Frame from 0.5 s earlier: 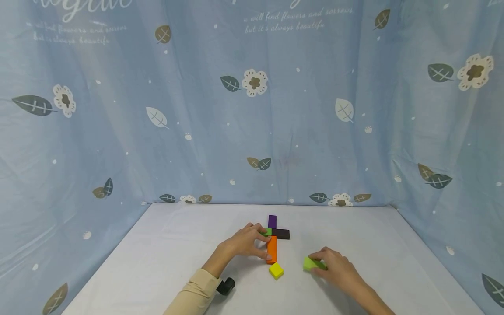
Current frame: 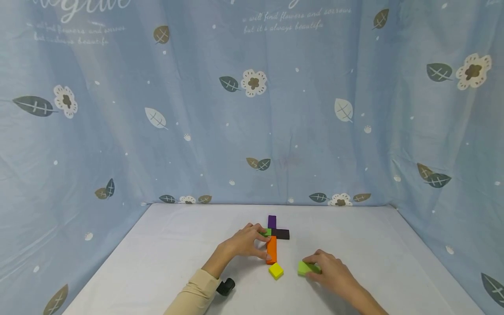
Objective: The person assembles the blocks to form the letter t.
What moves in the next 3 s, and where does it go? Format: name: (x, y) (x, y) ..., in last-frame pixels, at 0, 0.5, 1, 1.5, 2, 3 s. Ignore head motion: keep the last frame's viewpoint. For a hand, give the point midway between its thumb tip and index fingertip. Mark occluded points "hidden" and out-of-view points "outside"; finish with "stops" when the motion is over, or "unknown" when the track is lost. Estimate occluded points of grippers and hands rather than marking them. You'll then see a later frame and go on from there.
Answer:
light green wooden block: (309, 268) (304, 271) (300, 275) (297, 276) stops
right hand: (305, 273) (301, 277) (295, 280) (292, 282) stops

